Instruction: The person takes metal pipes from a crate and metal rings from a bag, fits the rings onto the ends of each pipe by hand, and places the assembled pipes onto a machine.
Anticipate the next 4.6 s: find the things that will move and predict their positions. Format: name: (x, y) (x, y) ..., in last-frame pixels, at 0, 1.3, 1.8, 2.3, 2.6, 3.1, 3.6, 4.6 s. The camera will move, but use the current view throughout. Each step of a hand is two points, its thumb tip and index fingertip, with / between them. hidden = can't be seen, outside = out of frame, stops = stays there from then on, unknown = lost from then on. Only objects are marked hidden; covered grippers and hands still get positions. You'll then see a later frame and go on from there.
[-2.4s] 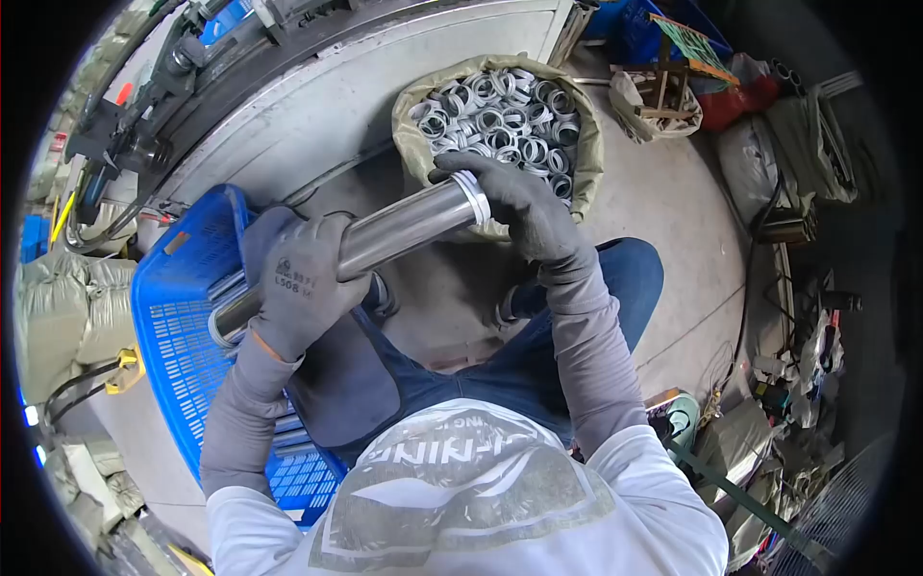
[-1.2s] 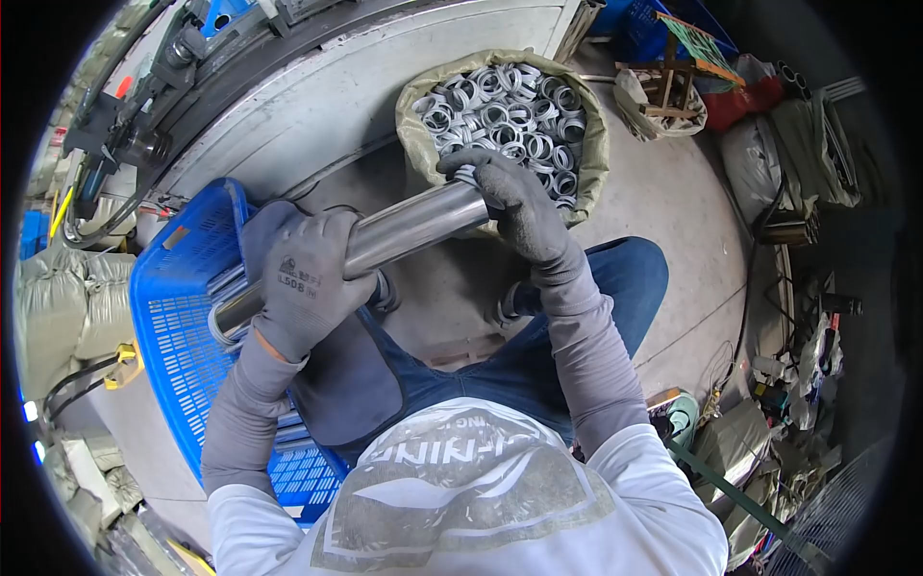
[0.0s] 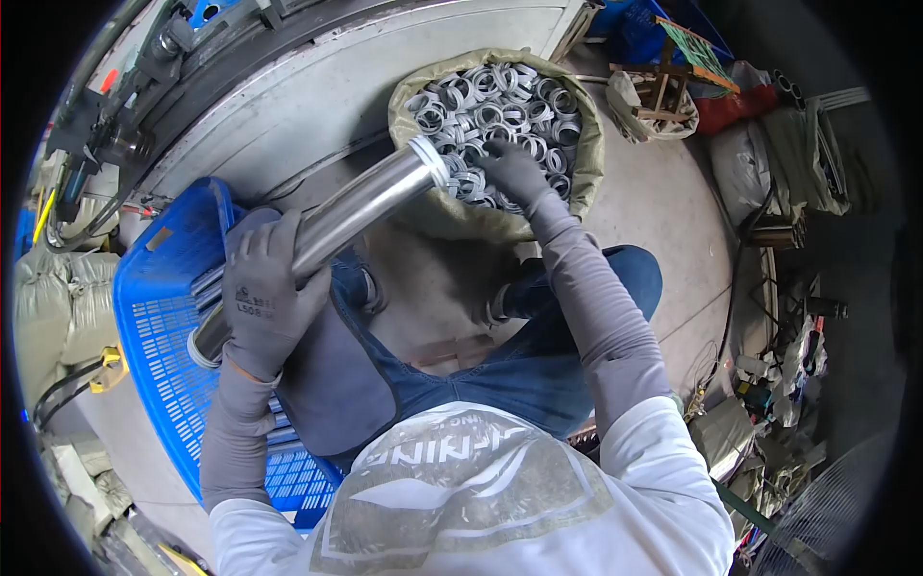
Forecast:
shiny steel pipe: (310, 242) (287, 211) outside hidden hidden hidden hidden hidden
shiny steel pipe: hidden hidden hidden hidden hidden (274, 367) (250, 337) (303, 278)
gray metal ring: (200, 350) (164, 315) (166, 25) hidden hidden hidden hidden hidden
gray metal ring: (430, 161) (438, 138) outside hidden hidden hidden hidden hidden
gray metal ring: hidden (544, 150) (511, 149) (523, 132) (556, 145) (462, 186) (450, 187) (421, 229)
left hand: (319, 263)/(297, 207) (289, 244)/(282, 180) outside (283, 28)/outside (211, 312)/(200, 299) (293, 358)/(288, 350) (262, 344)/(251, 336) (370, 266)/(354, 234)
right hand: (475, 157)/(488, 146) (528, 164)/(539, 163) (504, 167)/(504, 123) (519, 138)/(514, 113) (541, 149)/(551, 114) (458, 164)/(446, 153) (433, 201)/(427, 166) (424, 200)/(387, 197)

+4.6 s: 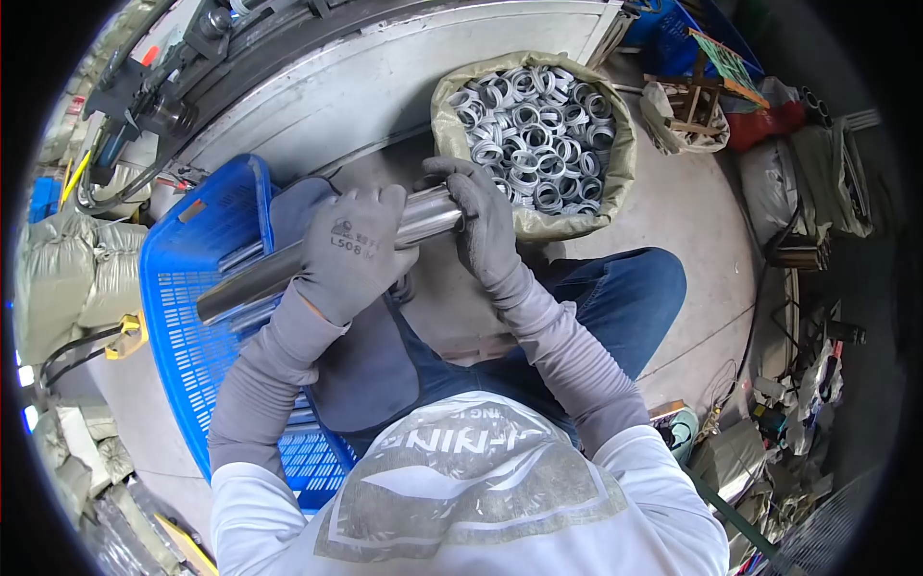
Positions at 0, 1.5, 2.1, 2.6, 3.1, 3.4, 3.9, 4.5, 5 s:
shiny steel pipe: (339, 248) (374, 222) (379, 229) (375, 234) (365, 224) (366, 227) outside outside hidden
gray metal ring: (459, 207) (233, 312) (238, 306) (236, 307) (235, 313) (229, 311) (187, 58) (226, 20) hidden
gray metal ring: hidden (507, 151) (519, 175) (502, 186) (496, 164) (499, 177) outside outside hidden
gray metal ring: hidden hidden hidden hidden hidden (547, 170) (578, 128) (579, 137) (563, 154)
left hand: (405, 243)/(393, 209) (386, 238)/(381, 185) (394, 243)/(380, 204) (392, 244)/(389, 198) (384, 238)/(369, 192) (386, 242)/(379, 196) outside outside (273, 327)/(264, 318)
right hand: (464, 179)/(428, 175) (504, 148)/(509, 152) (503, 170)/(489, 142) (507, 152)/(486, 149) (515, 191)/(514, 169) (538, 176)/(545, 171) (579, 141)/(572, 106) (566, 138)/(567, 118) (552, 156)/(550, 129)

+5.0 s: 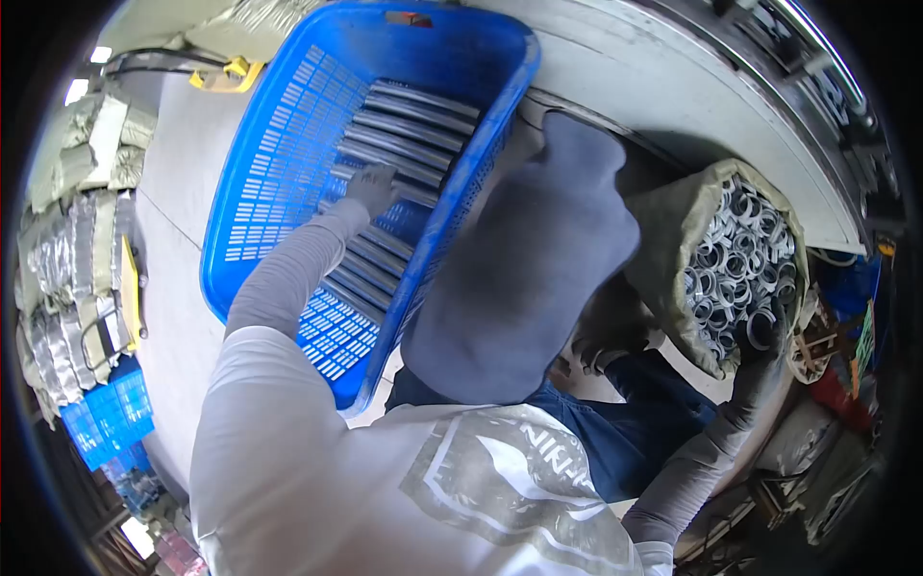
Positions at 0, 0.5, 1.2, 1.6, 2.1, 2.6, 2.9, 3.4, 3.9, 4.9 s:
shiny steel pipe: hidden (377, 241) (567, 232) (621, 269) (641, 273) (826, 168) (688, 282) (667, 285) (657, 284) (652, 255)
gray metal ring: (763, 330) (733, 318) (724, 326) (718, 346) (707, 313) (753, 320) (550, 270) (509, 242) (502, 230) (483, 232)
gray metal ring: hidden hidden hidden hidden hidden hidden (708, 271) (749, 345) (745, 354) (759, 301)
left hand: (395, 188)/(392, 172) (414, 242)/(410, 237) (609, 266)/(648, 230) (657, 315)/(684, 294) (683, 335)/(729, 310) unknown
right hand: (758, 325)/(771, 301) (736, 306)/(743, 284) (756, 318)/(731, 286) (744, 339)/(722, 301) (717, 298)/(718, 280) (751, 282)/(766, 269) (678, 290)/(689, 266) (767, 334)/(759, 315) (757, 341)/(758, 317) (701, 304)/(709, 303)

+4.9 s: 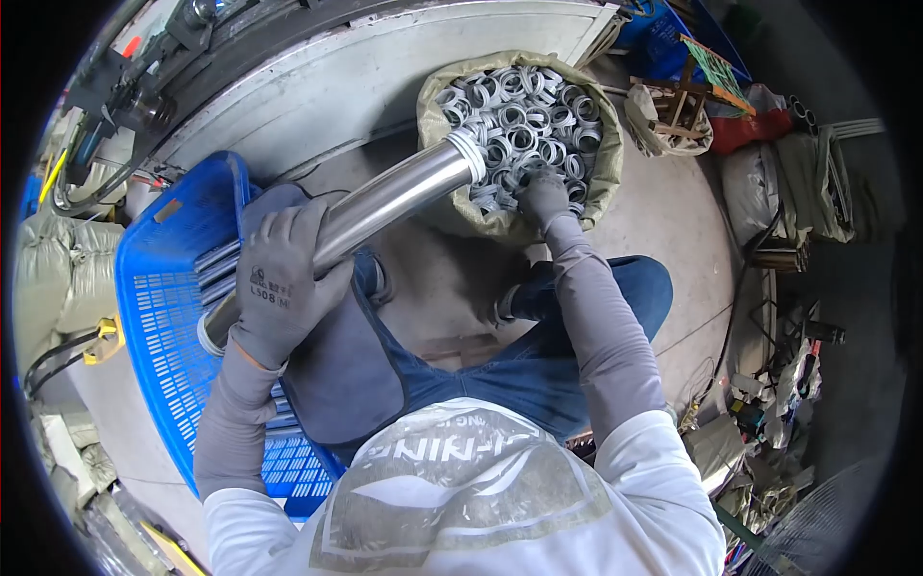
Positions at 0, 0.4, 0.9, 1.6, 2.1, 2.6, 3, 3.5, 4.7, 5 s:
shiny steel pipe: (332, 235) (329, 243) (323, 172) outside hidden hidden hidden hidden outside outside
shiny steel pipe: hidden hidden hidden hidden hidden (285, 388) (262, 343) (295, 275) (317, 161) (322, 89)
gray metal ring: (209, 334) (208, 340) (183, 279) outside hidden hidden hidden hidden outside outside
gray metal ring: (467, 156) (470, 162) (479, 98) outside hidden hidden hidden hidden hidden hidden
gray metal ring: hidden (551, 181) (577, 140) (544, 141) (552, 150) (500, 176) (495, 179) (450, 208) (494, 175) (421, 209)
left hand: (338, 260)/(323, 200) (338, 262)/(325, 204) (331, 208)/(317, 140) outside (221, 246)/(209, 226) (307, 387)/(303, 378) (271, 345)/(261, 338) (369, 270)/(353, 230) (277, 185)/(267, 143) (318, 167)/(297, 100)
right hand: (514, 195)/(523, 188) (540, 181)/(540, 186) (607, 149)/(589, 131) (554, 146)/(544, 117) (563, 150)/(550, 124) (488, 192)/(487, 154) (509, 152)/(481, 156) (457, 166)/(428, 181) (497, 140)/(470, 146) (523, 171)/(536, 157)

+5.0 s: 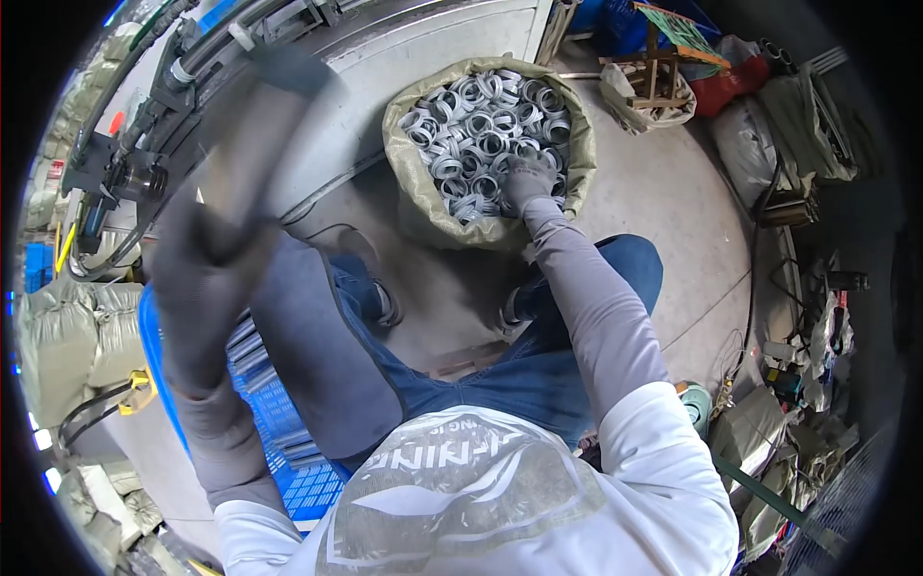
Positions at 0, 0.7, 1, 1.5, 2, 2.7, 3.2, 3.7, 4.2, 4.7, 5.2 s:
shiny steel pipe: (248, 158) (285, 279) (276, 288) (285, 283) (296, 277) (294, 278) (294, 280) (312, 284) (236, 145) outside hidden
gray metal ring: (380, 230) (208, 373) (204, 379) (207, 373) (210, 368) (206, 360) (205, 355) (207, 372) (142, 256) (161, 68) hidden
gray metal ring: hidden (423, 191) (404, 202) (405, 207) (413, 192) (429, 214) (420, 222) (419, 218) (411, 72) outside hidden
gray metal ring: hidden hidden hidden hidden hidden hidden hidden hidden hidden (483, 149) (505, 155)
left hand: (258, 221)/(233, 171) (336, 279)/(318, 240) (336, 283)/(315, 252) (340, 280)/(321, 242) (341, 280)/(324, 243) (347, 286)/(329, 246) (351, 288)/(332, 255) (352, 290)/(339, 236) (278, 171)/(273, 104) outside (277, 57)/(275, 19)
right hand: (495, 176)/(506, 159) (438, 198)/(427, 190) (421, 196)/(405, 192) (409, 203)/(409, 177) (398, 221)/(404, 156) (422, 191)/(402, 185) (419, 202)/(393, 194) (411, 194)/(402, 187) (499, 196)/(510, 183) (479, 174)/(481, 123) (495, 169)/(490, 132)

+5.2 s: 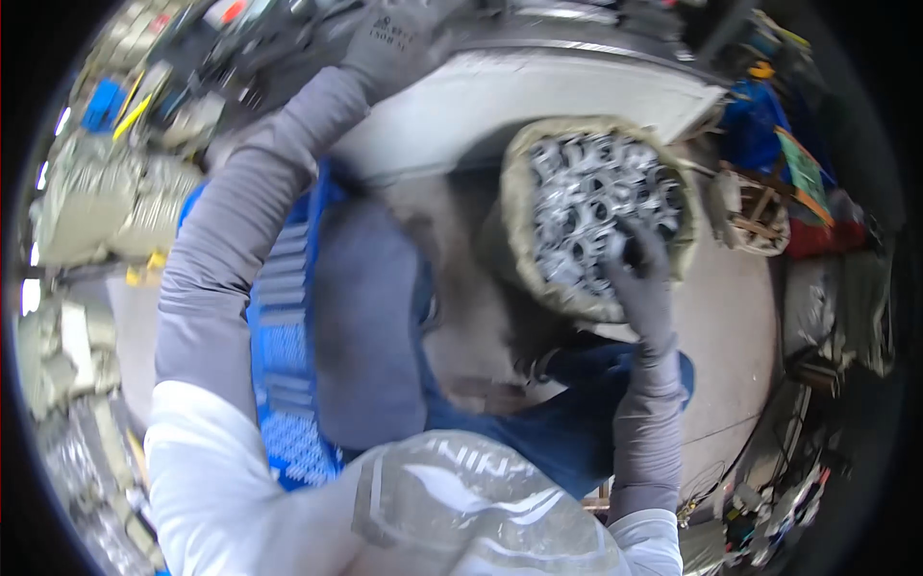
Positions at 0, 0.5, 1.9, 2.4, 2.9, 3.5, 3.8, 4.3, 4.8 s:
shiny steel pipe: hidden (299, 388) (376, 302) (377, 300) (433, 215) (411, 284) (406, 283) (413, 291) (421, 303)
gray metal ring: (623, 251) (598, 262) (512, 308) (500, 300) (588, 273) (263, 339) (255, 335) (257, 326) (260, 317)
gray metal ring: hidden hidden hidden hidden hidden hidden (605, 245) (557, 291) (587, 254)
left hand: (446, 33)/outside (300, 378)/(298, 372) (424, 317)/(428, 283) (438, 314)/(440, 284) (410, 286)/(427, 249) (422, 302)/(431, 260) (418, 299)/(419, 261) (430, 310)/(426, 275) (435, 322)/(438, 288)
right hand: (608, 258)/(620, 221) (596, 268)/(592, 256) (509, 293)/(497, 267) (511, 273)/(493, 259) (553, 268)/(575, 237) (583, 266)/(602, 266) (596, 247)/(606, 249) (562, 273)/(540, 242) (587, 235)/(596, 214)

